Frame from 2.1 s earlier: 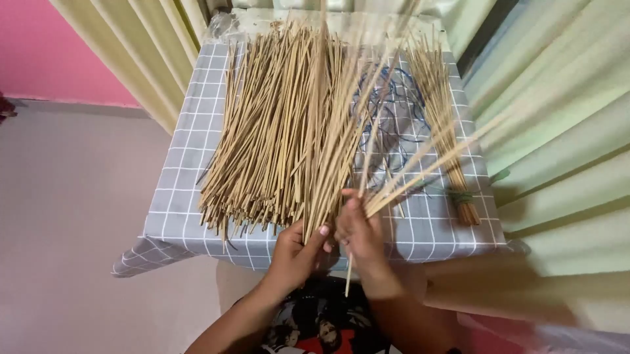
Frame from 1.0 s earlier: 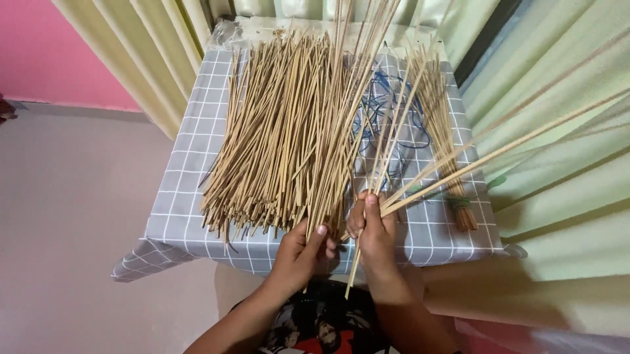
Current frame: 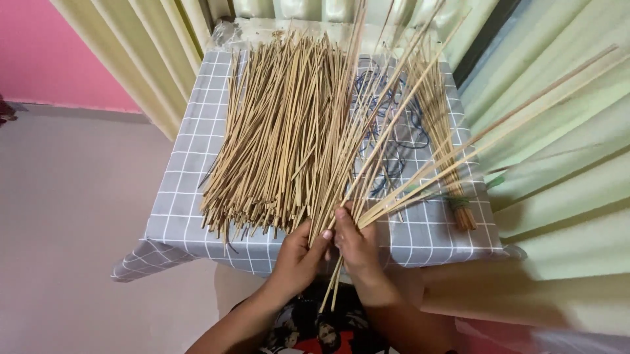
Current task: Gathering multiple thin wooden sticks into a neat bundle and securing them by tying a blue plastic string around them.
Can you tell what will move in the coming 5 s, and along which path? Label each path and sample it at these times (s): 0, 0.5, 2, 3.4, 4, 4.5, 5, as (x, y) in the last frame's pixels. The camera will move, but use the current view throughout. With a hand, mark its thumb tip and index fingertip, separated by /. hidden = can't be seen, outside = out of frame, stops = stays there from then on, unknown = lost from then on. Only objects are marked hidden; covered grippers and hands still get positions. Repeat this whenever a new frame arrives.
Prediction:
bundle of thin wooden sticks: (443, 162) (426, 164) (429, 140) (403, 127) (398, 127) (404, 128) (420, 135)
handful of thin wooden sticks: (345, 143) (343, 145) (331, 118) (356, 126) stops
left hand: (328, 234)/(330, 243) (328, 233)/(337, 234) (319, 201)/(326, 217) (330, 211)/(334, 219) (332, 214)/(333, 224) (337, 217)/(337, 230) (333, 217)/(333, 226)
right hand: (338, 210)/(334, 217) (349, 204)/(342, 196) (371, 171)/(362, 177) (347, 184)/(347, 188) (346, 189)/(346, 191) (348, 188)/(346, 189) (370, 179)/(357, 175)

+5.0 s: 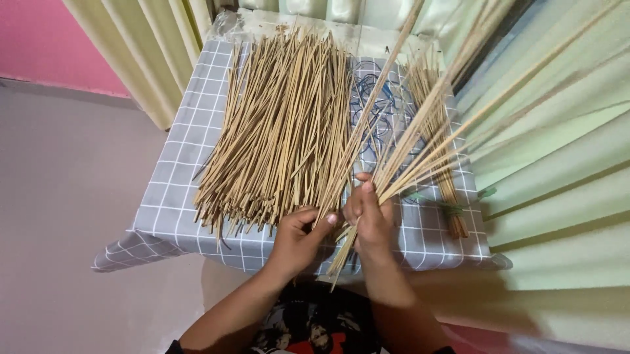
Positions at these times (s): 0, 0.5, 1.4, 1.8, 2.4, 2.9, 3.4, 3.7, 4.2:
bundle of thin wooden sticks: (423, 143) (427, 142) (424, 142) (429, 148) (435, 142) (469, 153) (562, 172) (512, 150) (513, 169)
handful of thin wooden sticks: (362, 128) (361, 127) (368, 137) (367, 147) hidden hidden hidden hidden hidden
left hand: (332, 218)/(331, 228) (330, 211)/(327, 234) (334, 216)/(324, 240) (335, 217)/(327, 241) (342, 219)/(333, 247) (362, 259)/(333, 269) (340, 289)/(344, 277) (328, 272)/(329, 272) (335, 265)/(332, 267)
right hand: (372, 183)/(358, 178) (365, 183)/(352, 184) (366, 182)/(358, 179) (374, 184)/(358, 193) (380, 184)/(369, 188) (395, 201)/(389, 231) (532, 157)/(528, 188) (443, 179)/(430, 196) (426, 194)/(425, 206)

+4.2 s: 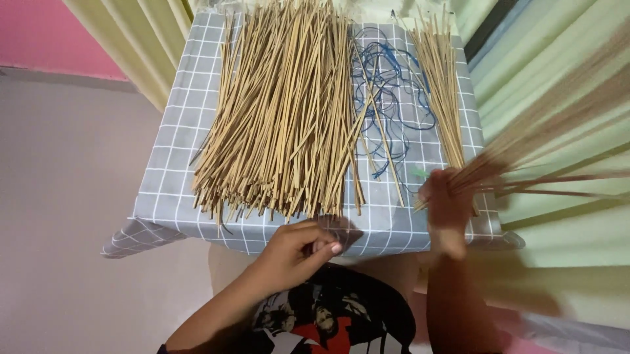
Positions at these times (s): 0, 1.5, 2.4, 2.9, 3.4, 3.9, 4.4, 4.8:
bundle of thin wooden sticks: (532, 143) (540, 124) (505, 58) (443, 94) (457, 102) (462, 101) (483, 116) (506, 120)
few thin wooden sticks: hidden hidden (320, 80) (358, 97) (395, 101) (403, 121) hidden hidden
left hand: (337, 250)/(334, 253) (276, 155)/(273, 147) (305, 153)/(312, 144) (329, 174)/(339, 167) (341, 184)/(346, 178) (346, 188)/(352, 185) (369, 224)/(353, 188) (364, 224)/(361, 207)
right hand: (434, 173)/(433, 185) (452, 171)/(435, 187) (446, 94)/(424, 99) (357, 160)/(347, 164) (358, 161)/(356, 161) (360, 160)/(358, 159) (377, 163)/(366, 182) (423, 165)/(403, 195)

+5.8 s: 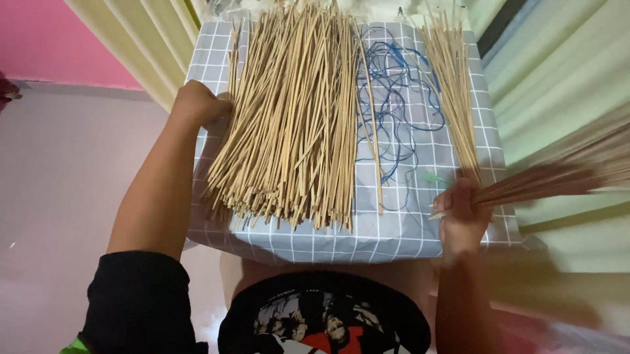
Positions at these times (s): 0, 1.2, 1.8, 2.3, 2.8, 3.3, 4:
bundle of thin wooden sticks: (556, 172) (571, 177) (569, 179) (571, 174) (580, 157) (387, 96) (455, 105)
few thin wooden sticks: (232, 98) (209, 98) (124, 65) (97, 100) (145, 100) (277, 104) (301, 111)
left hand: (230, 110)/(217, 110) (224, 110)/(217, 104) outside/(91, 14) (137, 120)/(159, 134) (190, 144)/(197, 154) (299, 152)/(314, 142) (314, 172)/(330, 165)
right hand: (465, 179)/(450, 201) (469, 181)/(456, 202) (468, 181)/(458, 197) (467, 179)/(458, 205) (468, 175)/(523, 158) (322, 208)/(328, 201) (356, 196)/(346, 206)

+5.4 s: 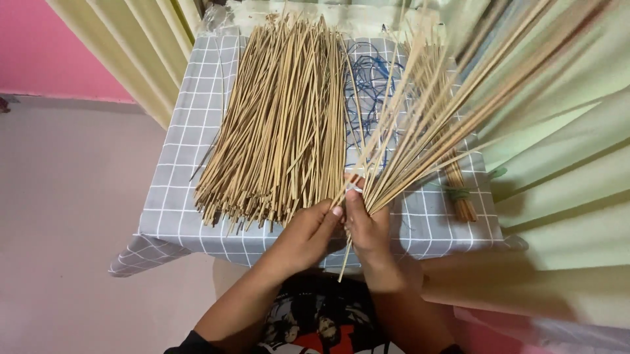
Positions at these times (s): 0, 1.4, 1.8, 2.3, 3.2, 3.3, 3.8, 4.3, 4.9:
bundle of thin wooden sticks: (453, 118) (482, 165) (495, 140) (548, 153) (530, 142) (527, 142) (528, 142) (540, 130) (459, 112)
few thin wooden sticks: hidden hidden hidden hidden (219, 121) (212, 117) (204, 115) (201, 113) (360, 146)
left hand: (341, 211)/(346, 231) (374, 260)/(341, 235) (365, 261)/(351, 239) (176, 122)/(178, 135) (222, 130)/(217, 133) (221, 129)/(215, 129) (204, 122)/(211, 132) (203, 123)/(219, 138) (334, 205)/(338, 226)
right hand: (354, 184)/(349, 175) (370, 188)/(357, 196) (395, 204)/(392, 233) (478, 165)/(466, 184) (431, 174)/(421, 199) (432, 174)/(421, 200) (434, 174)/(422, 197) (448, 169)/(430, 198) (352, 183)/(347, 188)

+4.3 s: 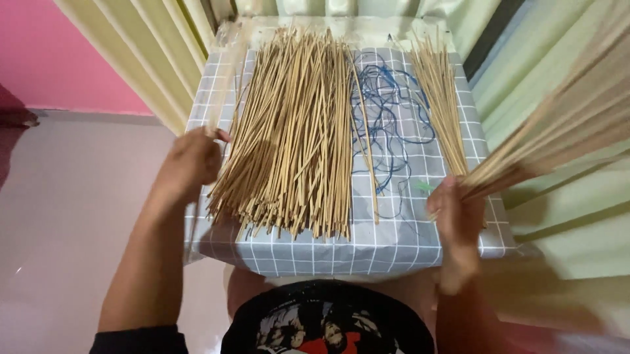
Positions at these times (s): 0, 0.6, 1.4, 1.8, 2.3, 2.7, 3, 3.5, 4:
bundle of thin wooden sticks: (546, 133) (462, 117) (448, 109) (442, 109) (444, 109) (444, 114) (454, 109) (479, 124) (469, 124)
few thin wooden sticks: (212, 123) (363, 151) (359, 157) (354, 158) (346, 152) (344, 152) (341, 153) (359, 153) (385, 158)
left hand: (213, 132)/(229, 146) (338, 210)/(343, 230) (333, 211)/(346, 230) (336, 209)/(340, 233) (331, 212)/(335, 235) (329, 214)/(331, 232) (322, 209)/(328, 225) (336, 216)/(336, 238) (339, 219)/(338, 247)
right hand: (454, 174)/(436, 203) (357, 189)/(353, 193) (350, 190)/(350, 191) (340, 193)/(342, 183) (345, 192)/(344, 188) (347, 193)/(350, 189) (360, 187)/(359, 184) (374, 186)/(362, 192) (365, 187)/(356, 191)

